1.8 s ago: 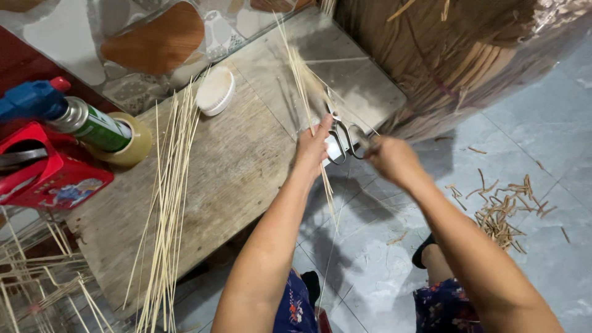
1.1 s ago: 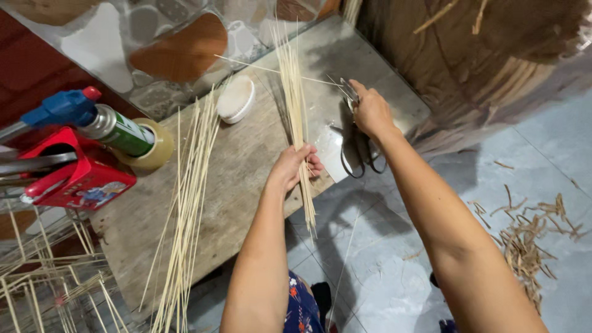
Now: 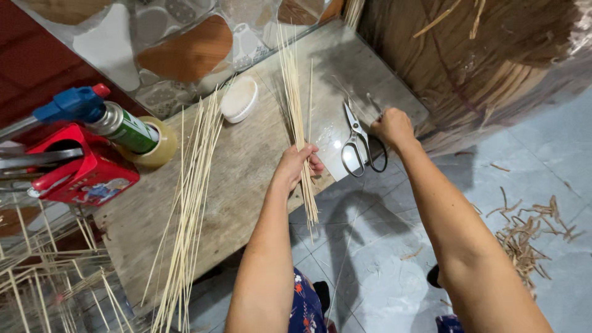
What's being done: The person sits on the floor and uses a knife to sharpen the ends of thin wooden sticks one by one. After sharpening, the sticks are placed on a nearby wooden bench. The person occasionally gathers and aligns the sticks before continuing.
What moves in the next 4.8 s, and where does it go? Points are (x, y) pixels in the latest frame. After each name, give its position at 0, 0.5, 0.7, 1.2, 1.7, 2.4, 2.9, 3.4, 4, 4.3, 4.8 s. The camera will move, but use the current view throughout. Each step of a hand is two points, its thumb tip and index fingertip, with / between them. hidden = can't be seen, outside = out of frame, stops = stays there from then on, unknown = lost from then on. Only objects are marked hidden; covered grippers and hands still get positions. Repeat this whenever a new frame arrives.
bundle of thin wooden sticks: (298, 130) (298, 121) (298, 122) (304, 119) (332, 115) (257, 82) (342, 95) (458, 288) (468, 311) (502, 320) (522, 331)
black-handled knife: (382, 115) (386, 136) (379, 132) (374, 151) (374, 202) (407, 272) (423, 276) (478, 298) outside outside outside
single thin wooden stick: (355, 100) (359, 73) (360, 63) (334, 73) hidden hidden hidden hidden hidden hidden hidden
left hand: (310, 145)/(316, 149) (311, 143)/(317, 147) (311, 144)/(316, 148) (317, 145)/(323, 139) (351, 140)/(348, 145) (277, 143)/(278, 138) (318, 162)/(318, 160) (440, 318)/outside (441, 327)/outside outside outside
right hand: (376, 122)/(383, 121) (362, 120)/(371, 124) (358, 118)/(364, 119) (349, 127)/(353, 130) (339, 170)/(336, 168) (384, 240)/(372, 229) (406, 247)/(396, 228) (461, 278)/(447, 271) (494, 306)/(480, 300) (493, 322)/(483, 320) (493, 331)/(478, 323)

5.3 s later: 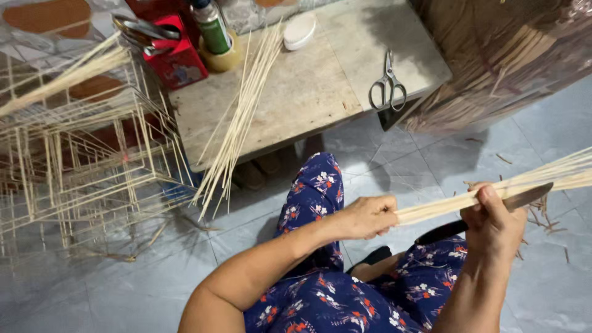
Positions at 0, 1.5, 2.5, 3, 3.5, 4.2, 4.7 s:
bundle of thin wooden sticks: (500, 191) (289, 40) (391, 74) (375, 79) (354, 66) (389, 72) (403, 95)
black-handled knife: (483, 215) (424, 237) (414, 183) hidden hidden (347, 108) (347, 108)
metal scissors: (388, 81) (388, 81) (388, 81) (388, 81) (388, 81) (393, 113) (560, 168)
left hand: (395, 219)/(388, 222) (308, 100)/(313, 101) (364, 140)/(370, 148) (356, 142)/(362, 153) (348, 134)/(356, 145) (356, 141)/(363, 155) (351, 161)/(358, 158)
right hand: (487, 189)/(477, 192) (409, 208)/(401, 203) (412, 159)/(399, 161) (384, 88)/(374, 89) (334, 101)/(339, 92) (392, 128)/(403, 105) (529, 184)/(530, 160)

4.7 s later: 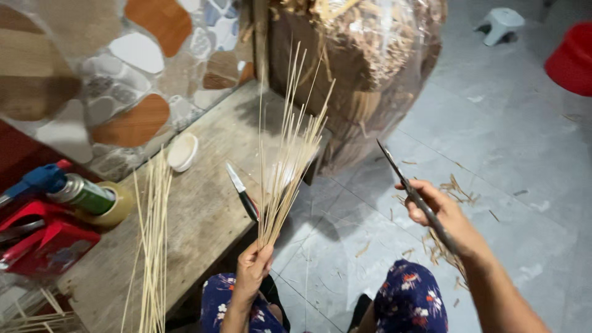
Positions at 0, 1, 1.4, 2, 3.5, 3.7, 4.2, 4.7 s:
bundle of thin wooden sticks: (285, 166) (331, 220) (335, 226) (340, 229) (329, 226) (334, 227) (330, 231) (308, 213)
metal scissors: (413, 194) (456, 233) (447, 258) (444, 257) (491, 231) (488, 224) (473, 219) (444, 239)
left hand: (270, 247)/(277, 239) (276, 296)/(285, 294) (281, 297)/(285, 301) (283, 297)/(283, 306) (274, 297)/(279, 285) (274, 299)/(280, 289) (274, 300)/(281, 296) (271, 292)/(278, 286)
right hand: (406, 211)/(398, 185) (438, 247)/(428, 221) (439, 287)/(434, 241) (427, 275)/(423, 241) (466, 244)/(462, 217) (465, 238)/(460, 208) (448, 231)/(449, 214) (426, 254)/(423, 232)

